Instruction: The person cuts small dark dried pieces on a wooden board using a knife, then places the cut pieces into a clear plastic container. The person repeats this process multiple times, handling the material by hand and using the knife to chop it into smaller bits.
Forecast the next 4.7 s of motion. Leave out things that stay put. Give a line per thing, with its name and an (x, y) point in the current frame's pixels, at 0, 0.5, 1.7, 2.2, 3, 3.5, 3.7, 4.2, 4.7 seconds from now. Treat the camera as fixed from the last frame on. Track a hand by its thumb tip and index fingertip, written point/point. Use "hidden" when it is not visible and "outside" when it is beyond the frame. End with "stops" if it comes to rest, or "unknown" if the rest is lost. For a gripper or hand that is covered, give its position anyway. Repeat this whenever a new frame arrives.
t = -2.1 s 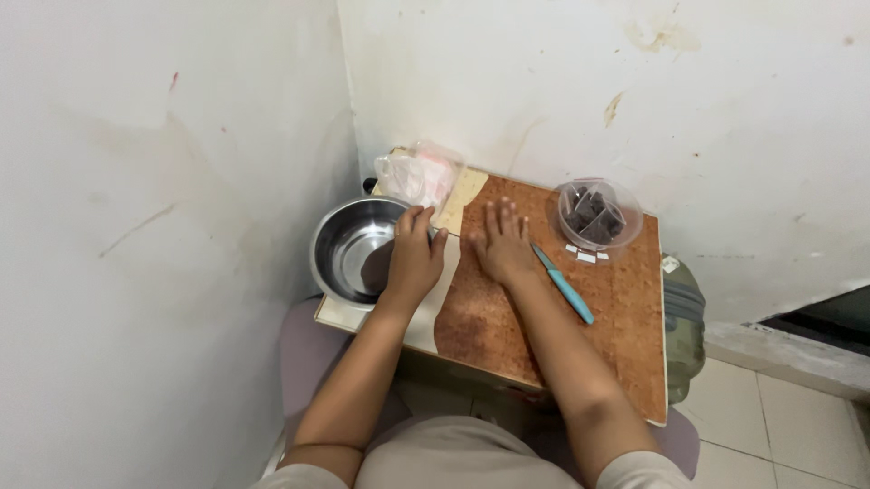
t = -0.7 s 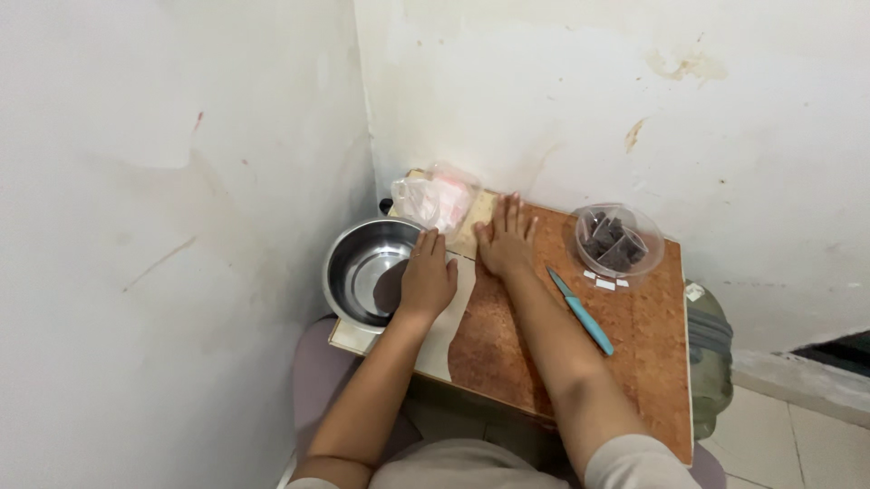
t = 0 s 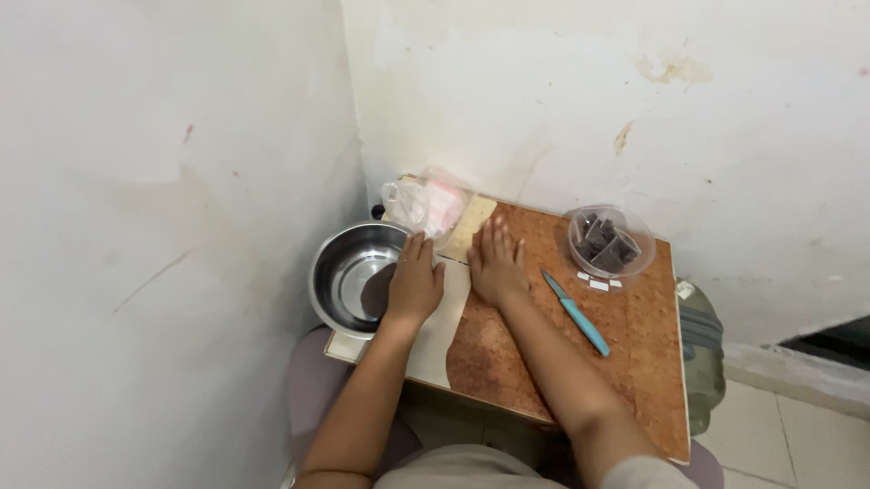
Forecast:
dark brown dough strip: hidden (532, 322) (485, 278) (510, 325) (505, 332) (491, 288) (488, 297) (475, 307) (493, 344)
left hand: (442, 264)/(428, 240) (444, 266)/(429, 241) (422, 259)/(409, 239) (430, 265)/(421, 246) (432, 262)/(424, 243) (425, 263)/(416, 242) (427, 263)/(418, 242) (429, 258)/(421, 240) (435, 257)/(428, 239)
right hand: (471, 249)/(490, 220) (473, 324)/(484, 287) (469, 226)/(492, 208) (489, 318)/(497, 282) (484, 326)/(488, 291) (475, 223)/(488, 201) (479, 253)/(482, 223) (472, 263)/(479, 229) (498, 324)/(500, 286)

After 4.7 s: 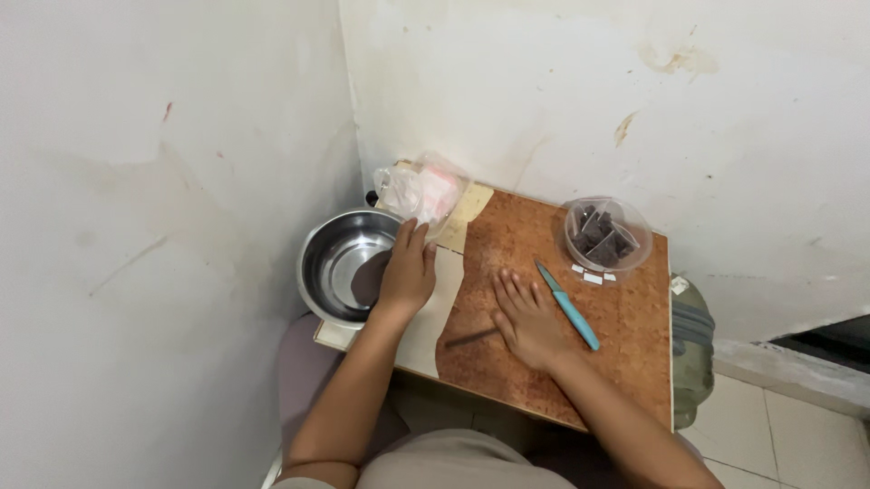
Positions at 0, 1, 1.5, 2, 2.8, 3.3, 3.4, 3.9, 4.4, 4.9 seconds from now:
teal-handled knife: (567, 306) (567, 306) (567, 306) (567, 306) (565, 279) (560, 272) (558, 272) (566, 277) (544, 257) (549, 269)
dark brown dough strip: (487, 333) (484, 325) (486, 277) (494, 266) (469, 263) (461, 266) stops
left hand: (431, 245)/(425, 226) (426, 246)/(421, 228) (418, 245)/(413, 229) (447, 244)/(447, 223) (523, 254)/(522, 249) (511, 248)/(519, 241) stops
right hand: (492, 313)/(496, 276) (491, 297)/(497, 265) (445, 258)/(461, 229) (457, 236)/(460, 214) (548, 280)/(551, 276) (540, 273)/(543, 269) (538, 272)/(541, 268) (547, 276)/(548, 266) (530, 256)/(533, 256) (534, 271)/(535, 265)

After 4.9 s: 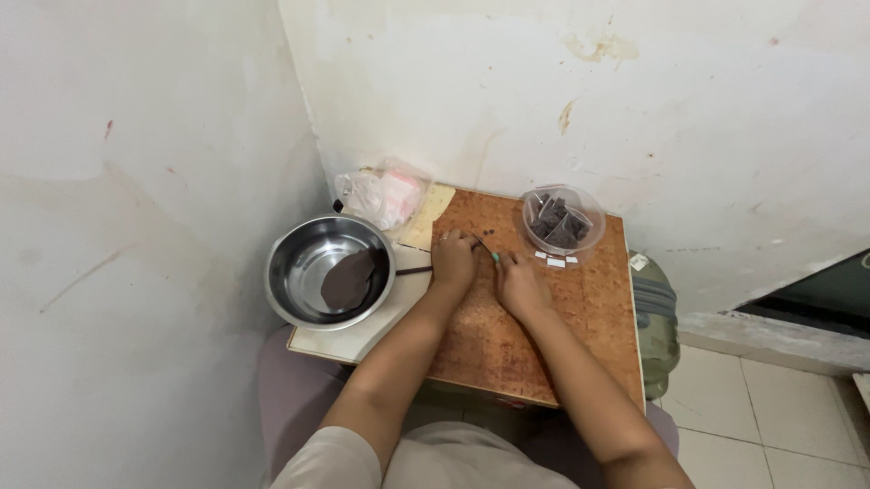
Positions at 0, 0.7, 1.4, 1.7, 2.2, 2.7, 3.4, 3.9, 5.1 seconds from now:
left hand: (479, 247)/(478, 241) (475, 249)/(474, 244) (473, 250)/(473, 244) (471, 252)/(472, 245) (471, 253)/(470, 247) (470, 254)/(469, 248) (467, 252)/(465, 246) (467, 255)/(462, 248) (459, 257)/(457, 252)

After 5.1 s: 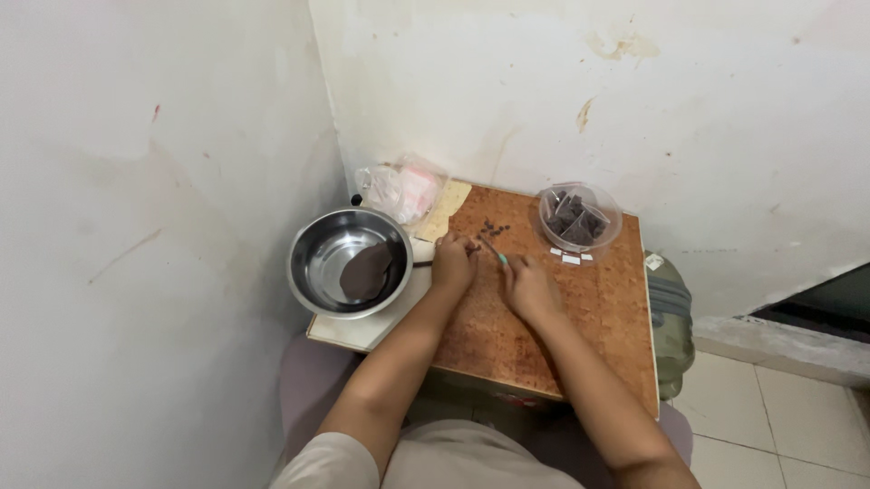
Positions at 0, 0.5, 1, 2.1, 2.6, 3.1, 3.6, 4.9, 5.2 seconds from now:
teal-handled knife: (503, 258) (486, 253) (495, 277) (491, 253) (480, 264) (502, 276) (489, 247) (480, 253) (497, 260)
dark brown dough strip: (427, 264) (426, 265) (424, 269) (420, 267) (420, 268) (431, 265) (468, 253) (467, 257) (467, 249)
right hand: (506, 267)/(506, 261) (486, 262)/(491, 260) (496, 285)/(498, 280) (491, 260)/(494, 258) (483, 273)/(485, 264) (504, 284)/(505, 279) (491, 254)/(494, 249) (482, 260)/(484, 253) (500, 268)/(500, 259)

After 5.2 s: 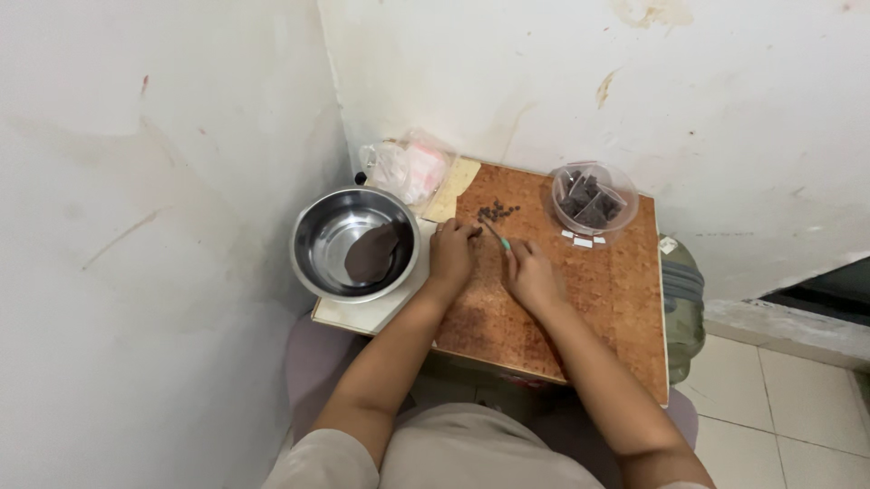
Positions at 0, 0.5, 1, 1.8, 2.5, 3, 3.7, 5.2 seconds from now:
teal-handled knife: (506, 244) (489, 228) (496, 248) (487, 242) (490, 244) (499, 258) (495, 250) (486, 238)
right hand: (508, 253)/(508, 244) (491, 240)/(494, 238) (497, 257)/(499, 251) (490, 251)/(493, 245) (493, 251)/(496, 249) (502, 269)/(505, 267) (498, 261)/(499, 251) (488, 247)/(490, 241)

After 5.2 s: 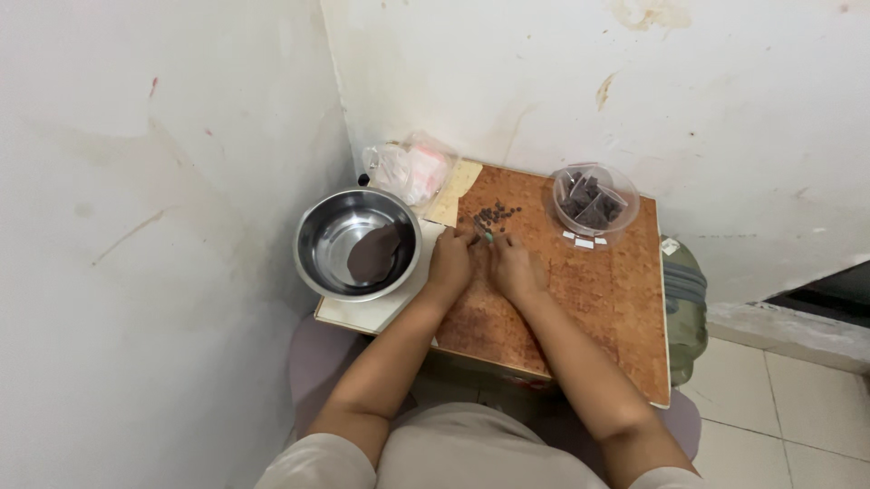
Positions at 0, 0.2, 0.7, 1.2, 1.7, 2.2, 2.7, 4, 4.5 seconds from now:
teal-handled knife: (489, 238) (499, 255) (491, 239) (487, 248) (494, 265) (498, 255) (487, 243) (499, 242) (559, 246)
right hand: (492, 247)/(494, 241) (504, 263)/(502, 256) (492, 249)/(496, 244) (489, 256)/(488, 253) (498, 274)/(500, 264) (500, 264)/(502, 257) (487, 252)/(493, 248) (503, 252)/(504, 249) (563, 247)/(569, 242)

